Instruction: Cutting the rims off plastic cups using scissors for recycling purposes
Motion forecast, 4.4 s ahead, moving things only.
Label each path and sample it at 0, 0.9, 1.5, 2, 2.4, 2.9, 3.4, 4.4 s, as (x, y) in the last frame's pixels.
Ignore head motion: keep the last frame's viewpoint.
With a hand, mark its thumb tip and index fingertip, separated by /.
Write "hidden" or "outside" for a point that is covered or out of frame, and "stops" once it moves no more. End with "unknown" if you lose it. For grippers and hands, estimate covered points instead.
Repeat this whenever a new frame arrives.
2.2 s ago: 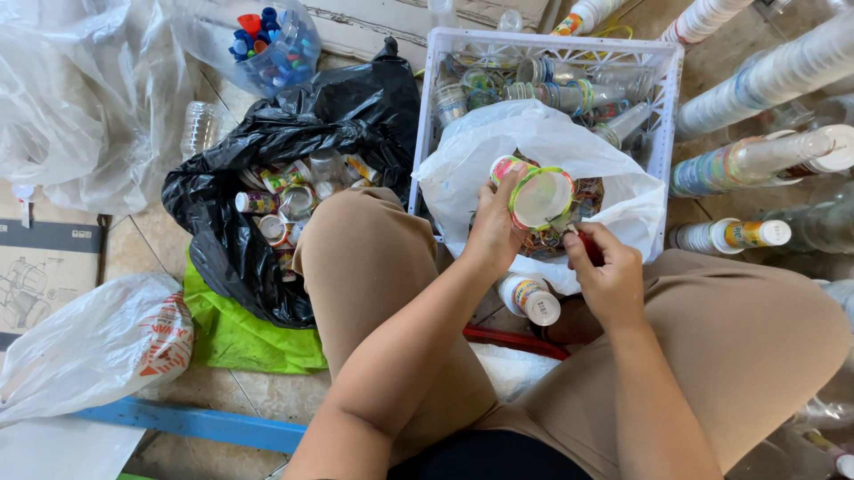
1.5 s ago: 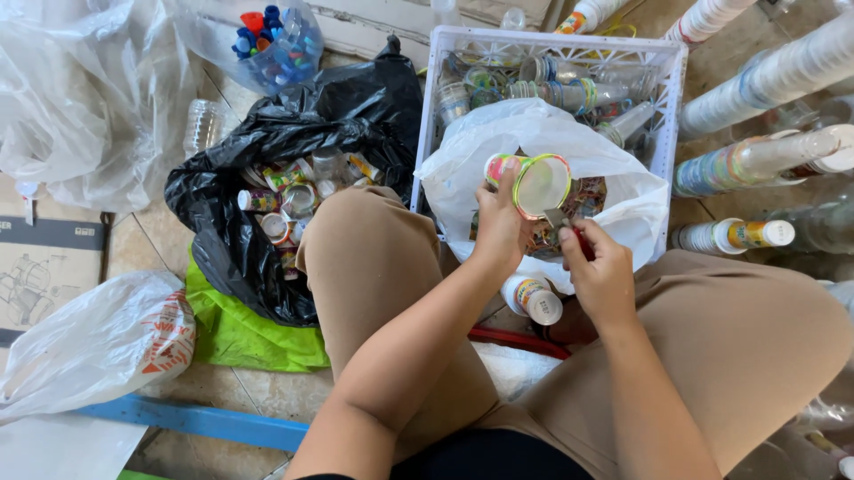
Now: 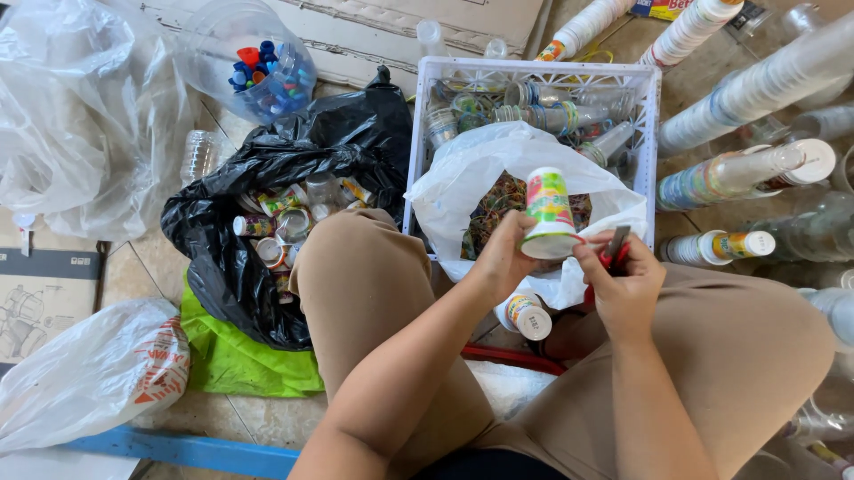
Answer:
white plastic cup with green and pink label: (548, 213) (522, 196) (526, 194) (534, 198) (538, 198) (528, 190) stops
red-handled cutter: (608, 261) (562, 296) (568, 296) stops
left hand: (534, 216)/(547, 214) (507, 206)/(529, 171) (513, 213)/(531, 170) (524, 220)/(537, 172) (530, 217)/(539, 169) (528, 208)/(521, 161) (530, 211)/(508, 164) (530, 202)/(509, 164)
right hand: (577, 249)/(593, 240) (568, 252)/(551, 266) (577, 239)/(559, 275) (576, 239)/(558, 272) (576, 241)/(557, 278) (573, 242)/(552, 274) stops

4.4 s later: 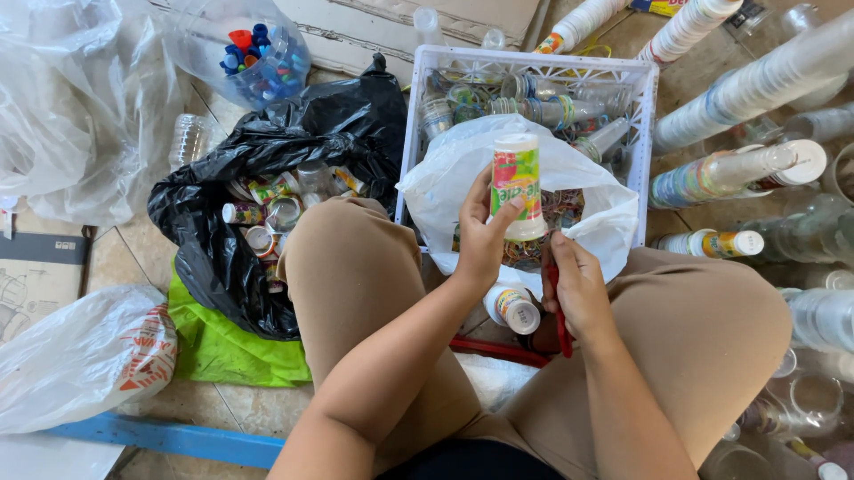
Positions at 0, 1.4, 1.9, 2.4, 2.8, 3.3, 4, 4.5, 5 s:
white plastic cup with green and pink label: (516, 185) (519, 190) (507, 185) (540, 191) (546, 187) (542, 189) (546, 193) (536, 192) (538, 195)
red-handled cutter: (555, 296) (553, 291) (549, 286) (575, 293) (571, 295) (580, 295) (575, 295) stops
left hand: (520, 198)/(501, 160) (534, 205)/(493, 164) (531, 197)/(481, 165) (552, 222)/(516, 184) (572, 213)/(554, 185) (554, 238)/(546, 175) (551, 240)/(545, 186) (545, 229)/(531, 182) (550, 232)/(531, 187)
right hand: (562, 233)/(544, 267) (560, 232)/(543, 267) (553, 233)/(540, 267) (590, 226)/(569, 259) (581, 230)/(560, 263) (591, 231)/(571, 261) (580, 239)/(562, 270) (576, 238)/(555, 267) (578, 233)/(558, 263)

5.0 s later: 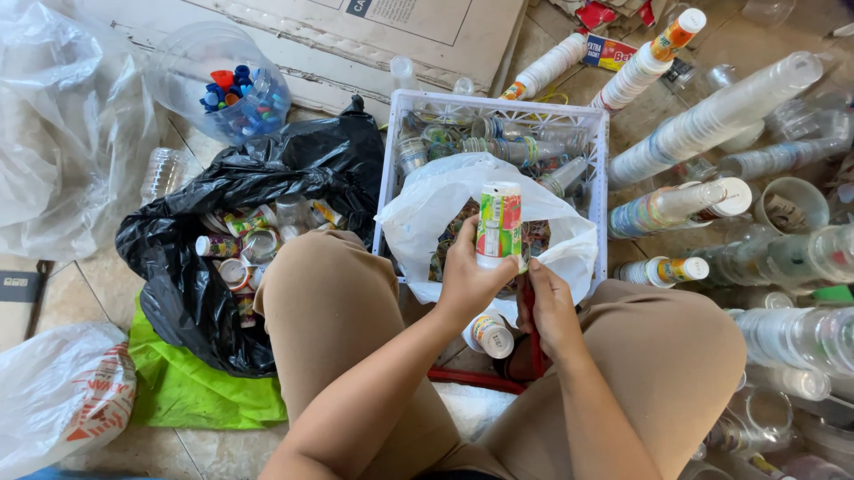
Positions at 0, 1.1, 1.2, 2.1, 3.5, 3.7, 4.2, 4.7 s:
white plastic cup with green and pink label: (499, 225) (499, 222) (495, 219) (463, 204) (496, 219) stops
red-handled cutter: (531, 320) (528, 308) (529, 308) (539, 274) (527, 307) stops
left hand: (511, 259)/(493, 218) (512, 259)/(487, 215) (513, 255)/(485, 212) (496, 224)/(452, 200) (515, 245)/(489, 205) stops
right hand: (538, 260)/(520, 289) (540, 264)/(527, 306) (537, 267)/(527, 308) (511, 280)/(535, 285) (533, 262)/(514, 284) stops

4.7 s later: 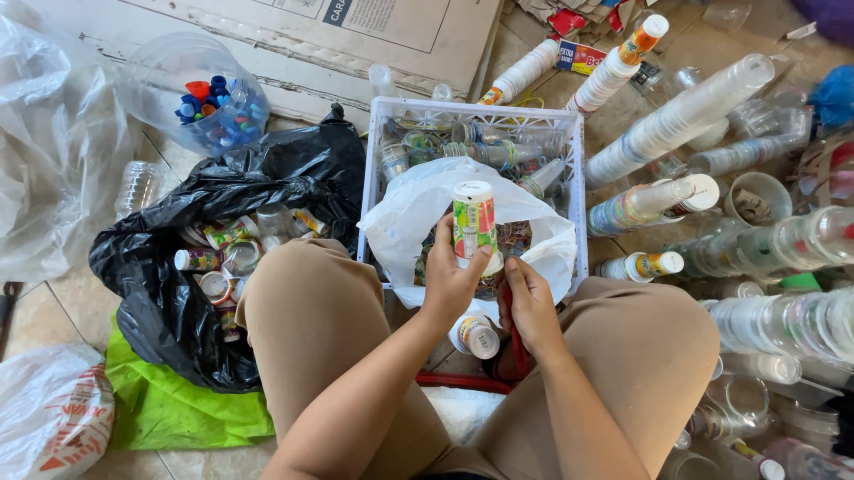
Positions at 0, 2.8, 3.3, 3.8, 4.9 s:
white plastic cup with green and pink label: (475, 225) (484, 255) (484, 266) (490, 269) (446, 239)
red-handled cutter: (507, 309) (505, 261) (513, 266) (517, 287) (483, 316)
right hand: (513, 261)/(497, 286) (484, 264)/(481, 243) (491, 267)/(487, 246) (494, 271)/(497, 252) (487, 278)/(484, 267)

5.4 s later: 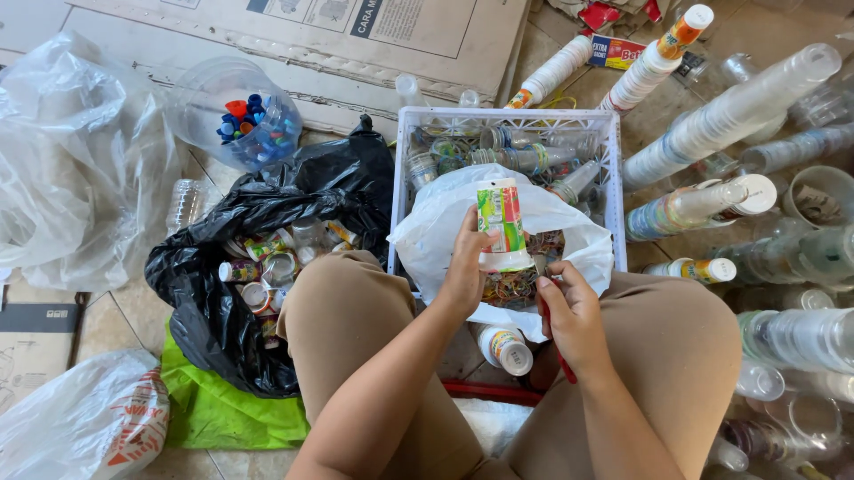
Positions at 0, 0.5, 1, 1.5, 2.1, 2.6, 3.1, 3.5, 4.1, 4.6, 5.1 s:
white plastic cup with green and pink label: (502, 225) (509, 232) (514, 233) (513, 236) (493, 216) (478, 213) (490, 218) (510, 224) stops
red-handled cutter: (552, 324) (548, 325) (552, 326) (548, 317) (551, 321) (559, 292) (568, 287) (549, 312) stops
left hand: (497, 231)/(496, 197) (504, 240)/(497, 205) (508, 244)/(495, 204) (512, 253)/(499, 206) (508, 236)/(470, 198) (484, 217)/(468, 200) (493, 220)/(484, 204) (516, 237)/(504, 200) (525, 244)/(510, 200) stops
right hand: (546, 279)/(538, 279) (548, 276)/(533, 281) (551, 280)/(539, 276) (551, 272)/(542, 287) (559, 272)/(544, 291) (538, 273)/(539, 269) (540, 270)/(553, 258) (558, 268)/(534, 285) (555, 265)/(536, 299) stops

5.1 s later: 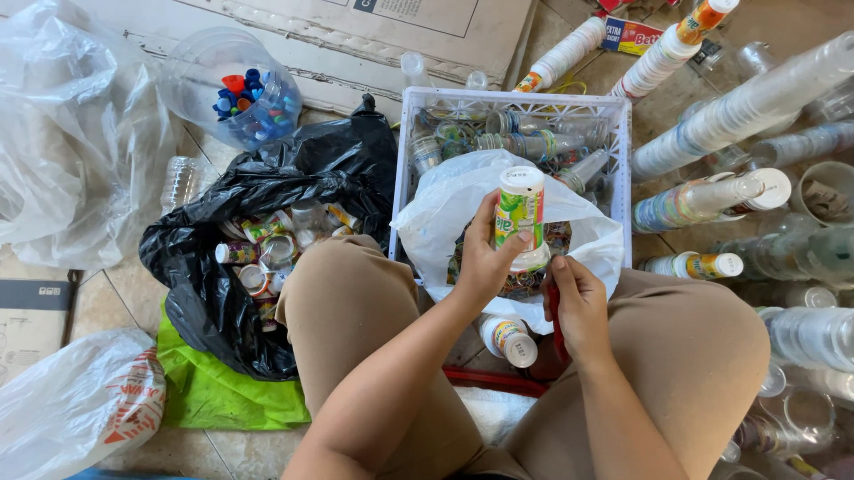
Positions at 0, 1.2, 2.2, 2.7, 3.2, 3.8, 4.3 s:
left hand: (529, 232)/(516, 188) (528, 228)/(515, 191) (519, 233)/(499, 198) (523, 227)/(496, 193) (525, 231)/(507, 200) (530, 231)/(508, 208) (526, 231)/(510, 209)

